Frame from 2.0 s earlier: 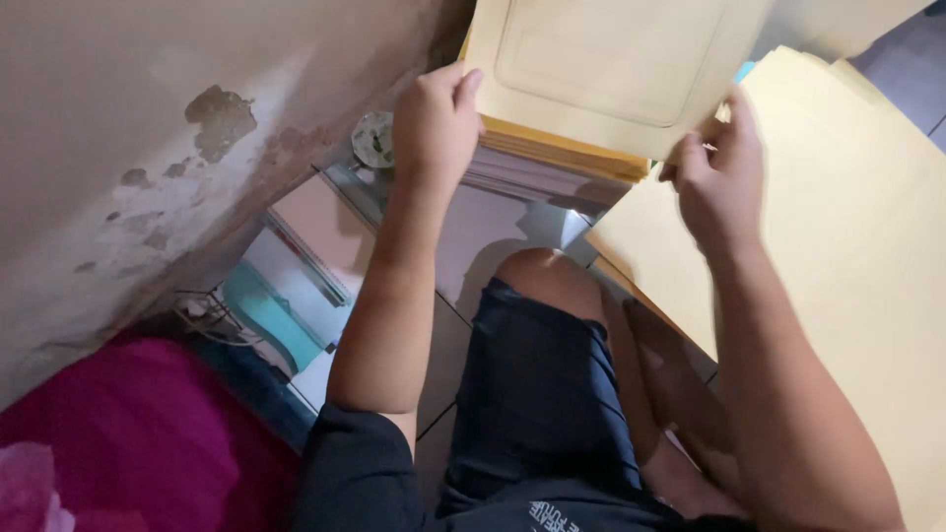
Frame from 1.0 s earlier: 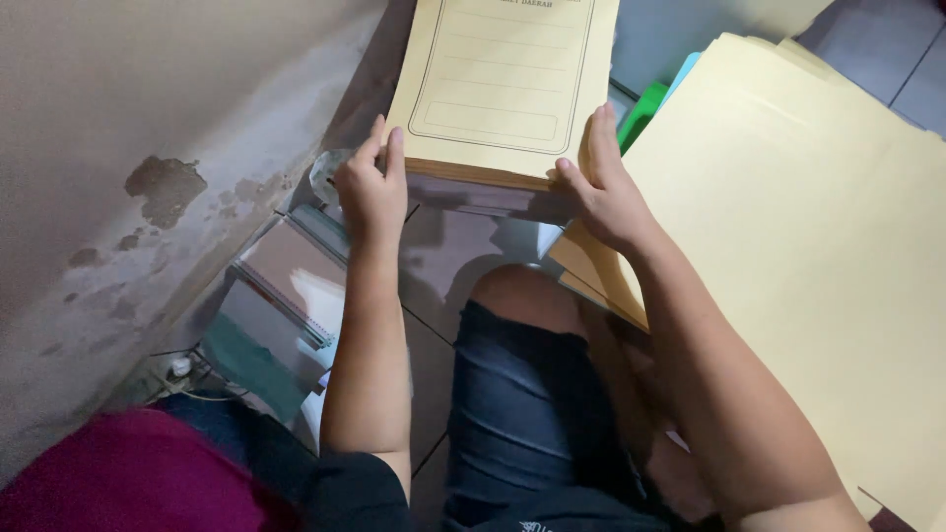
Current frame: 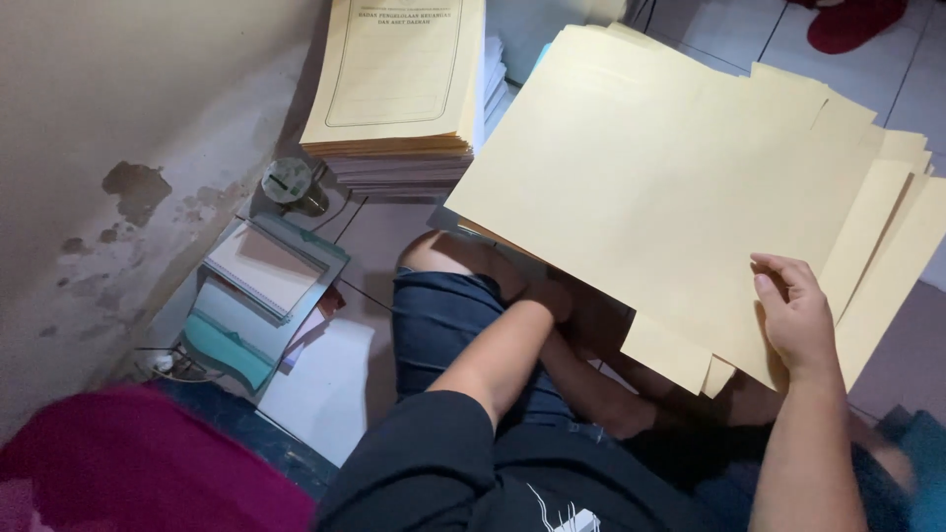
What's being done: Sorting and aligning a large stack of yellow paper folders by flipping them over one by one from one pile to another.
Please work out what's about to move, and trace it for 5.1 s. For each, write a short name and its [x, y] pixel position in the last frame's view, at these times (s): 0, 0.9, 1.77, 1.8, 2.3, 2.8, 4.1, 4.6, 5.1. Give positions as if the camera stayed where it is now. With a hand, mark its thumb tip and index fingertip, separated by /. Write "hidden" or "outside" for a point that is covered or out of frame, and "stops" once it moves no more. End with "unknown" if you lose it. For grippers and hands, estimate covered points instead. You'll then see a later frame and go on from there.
yellow printed paper folder: [695, 207] [664, 216] [633, 184] [633, 184] [644, 183] stops
left hand: [566, 331]/[553, 313] [514, 275]/[524, 273] [479, 225]/[463, 212] [476, 232]/[445, 211] [687, 281]/[699, 246] [673, 275]/[695, 240] [660, 222]/[674, 192] [658, 219]/[669, 189] [654, 217]/[666, 183]
right hand: [762, 279]/[751, 260] [681, 376]/[669, 339] [695, 296]/[693, 290] [693, 296]/[693, 288] [691, 290]/[701, 261] [684, 283]/[717, 257] [650, 268]/[675, 233] [655, 267]/[685, 230] [685, 262]/[709, 226]

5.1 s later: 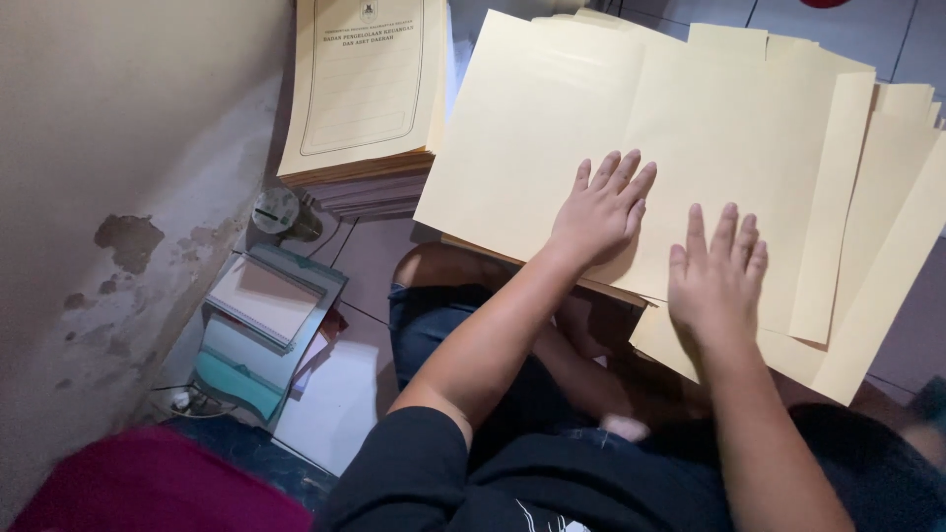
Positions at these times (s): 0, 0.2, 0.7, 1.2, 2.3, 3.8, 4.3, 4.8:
yellow printed paper folder: [639, 166] [642, 163] [643, 161] [642, 171] [635, 175] [534, 142] stops
left hand: [642, 202]/[652, 165] [644, 200]/[653, 163] [643, 199]/[653, 162] [663, 311]/[675, 265] [473, 216]/[477, 227] [668, 262]/[675, 221] stops
right hand: [677, 246]/[700, 206] [703, 249]/[738, 215] [695, 250]/[728, 214] [738, 262]/[762, 234] [789, 307]/[802, 302] [674, 279]/[700, 239] [687, 296]/[696, 266] [696, 284]/[700, 253]

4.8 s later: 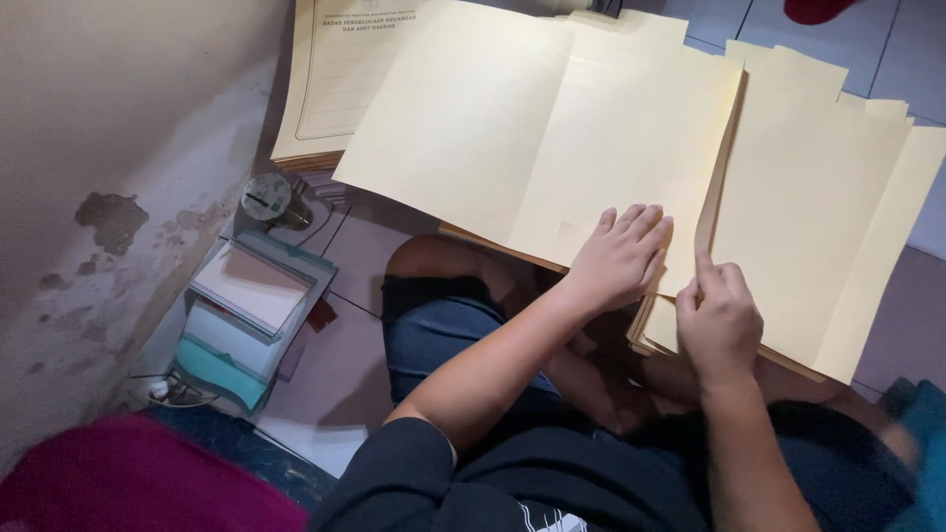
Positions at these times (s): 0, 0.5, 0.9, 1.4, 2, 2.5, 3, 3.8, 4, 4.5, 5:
yellow printed paper folder: [544, 136] [547, 135] [545, 133] [550, 135] [546, 134] [546, 134] [547, 133] [543, 133] [549, 131] [546, 136] [583, 180]
left hand: [665, 255]/[671, 220] [676, 274]/[684, 226] [681, 273]/[685, 220] [679, 277]/[685, 223] [680, 270]/[684, 220] [679, 272]/[682, 220] [680, 272]/[686, 220] [685, 280]/[682, 218] [692, 306]/[697, 225] [677, 301]/[686, 282] [692, 360]/[703, 354]
right hand: [691, 283]/[695, 252] [688, 242]/[702, 198] [697, 202]/[716, 162] [711, 126]/[731, 91] [701, 174]/[721, 136] [710, 131]/[730, 94] [712, 133]/[733, 97] [714, 98]/[735, 62] [711, 149]/[731, 113] [788, 247]/[763, 217] [729, 248]/[728, 233]

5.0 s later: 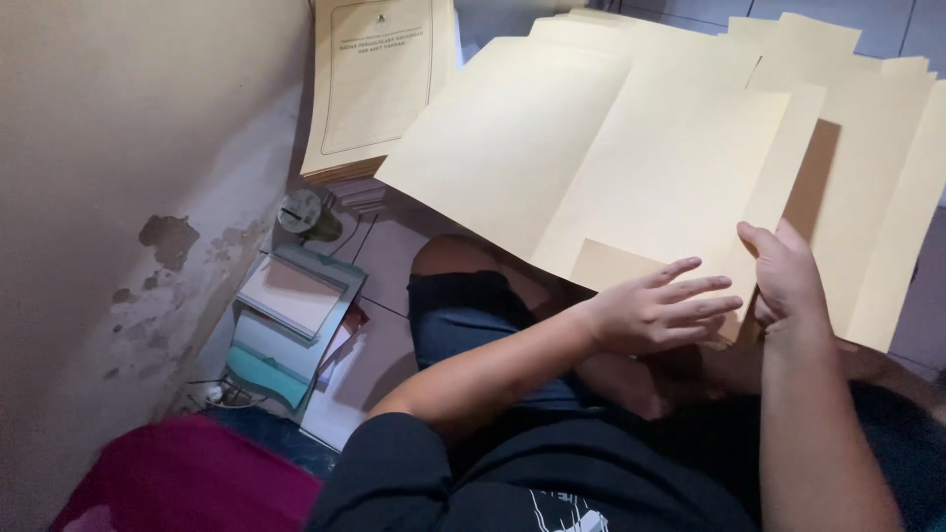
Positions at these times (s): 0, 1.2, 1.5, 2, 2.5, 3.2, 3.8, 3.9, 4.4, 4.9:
yellow printed paper folder: [591, 170] [720, 157] [690, 180] [700, 183] [689, 176] [697, 178] [706, 179] [699, 176] [697, 182] [705, 179]
left hand: [707, 335]/[718, 328] [576, 88]/[581, 92] [591, 145]/[566, 104] [647, 182]/[629, 137] [642, 156]/[610, 114] [628, 149]/[601, 106] [649, 137]/[640, 100] [630, 135]/[615, 97] [628, 206]/[584, 163] [661, 133]/[630, 92]
right hand: [742, 224]/[740, 210] [864, 169]/[874, 177] [806, 182]/[841, 153] [671, 230]/[694, 189] [698, 132]/[746, 100] [774, 142]/[818, 107] [719, 131]/[738, 95] [754, 130]/[786, 92] [787, 215]/[835, 177] [733, 129]/[779, 92]

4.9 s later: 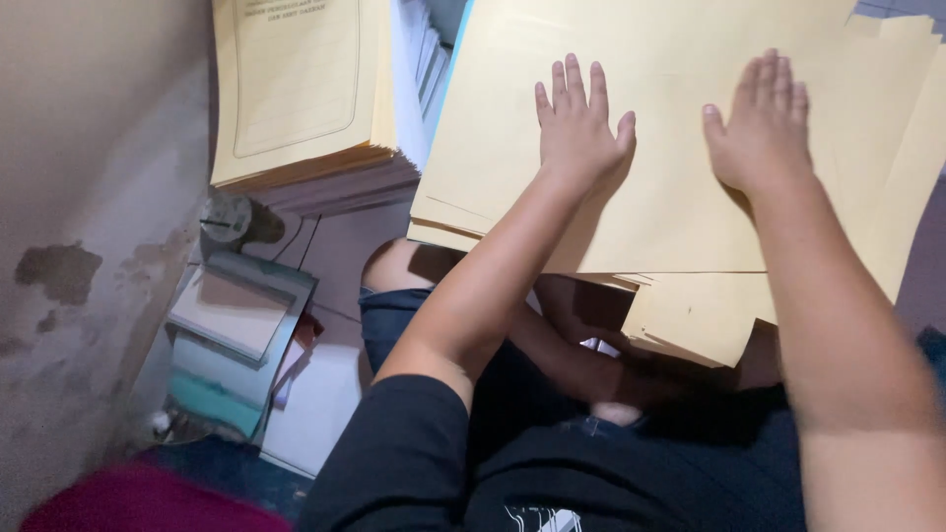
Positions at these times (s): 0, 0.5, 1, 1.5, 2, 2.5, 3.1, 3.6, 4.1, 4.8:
yellow printed paper folder: [680, 170] [667, 168] [670, 167] [669, 169] [683, 165] [677, 175] [603, 132] [304, 58] [303, 68] [295, 56]
left hand: [629, 119]/[593, 68] [566, 139]/[552, 90] [604, 190]/[596, 145] [585, 122]/[575, 78] [617, 249]/[624, 198] [562, 248]/[563, 249] [403, 252]/[421, 237] [233, 127]/[201, 100] [242, 133]/[229, 126] [274, 160]/[266, 144]
right hand: [711, 112]/[764, 65] [750, 127]/[794, 78] [730, 204]/[766, 159] [720, 104]/[743, 60] [753, 203]/[813, 162] [842, 228]/[842, 185] [649, 235]/[665, 233] [364, 74]/[338, 19] [393, 118]/[379, 80] [430, 141]/[470, 82]

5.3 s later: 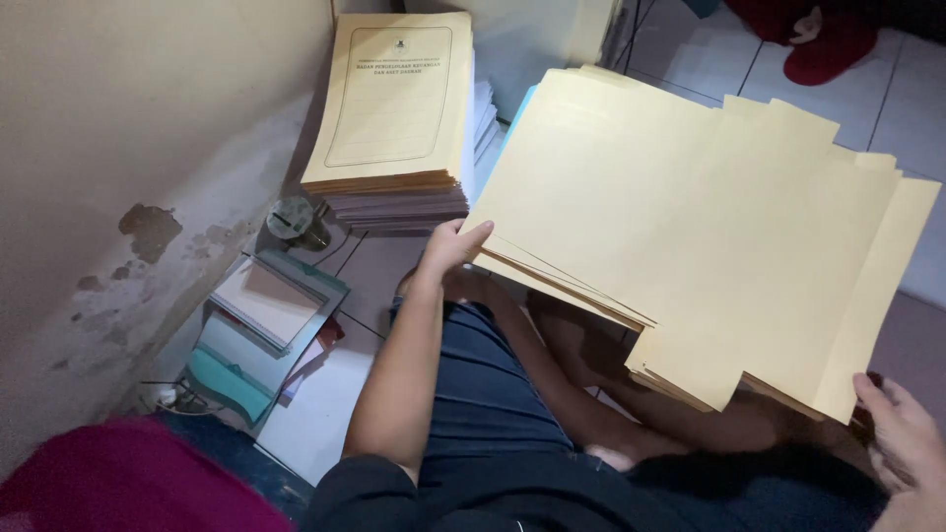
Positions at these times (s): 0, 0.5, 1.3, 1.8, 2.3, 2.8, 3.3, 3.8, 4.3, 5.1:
stack of unfolded yellow folder sheets: [698, 239] [671, 228] [683, 230] [690, 225] [684, 231] [675, 217] [669, 206] [671, 204] [671, 263] [674, 256]
left hand: [490, 224]/[477, 223] [474, 249]/[470, 254] [600, 282]/[606, 273] [674, 354]/[682, 276] [553, 318]/[568, 320] [541, 269]/[545, 264] [543, 255]/[550, 259] [542, 259]/[551, 264] [530, 313]/[537, 307] [553, 336]/[563, 366]
right hand: [858, 376]/[880, 374] [820, 341]/[814, 328] [745, 354]/[772, 322] [678, 407]/[706, 314] [834, 406]/[786, 403] [783, 335]/[770, 327] [780, 319]/[769, 310] [779, 322]/[773, 316] [781, 392]/[766, 381] [835, 415]/[819, 411]

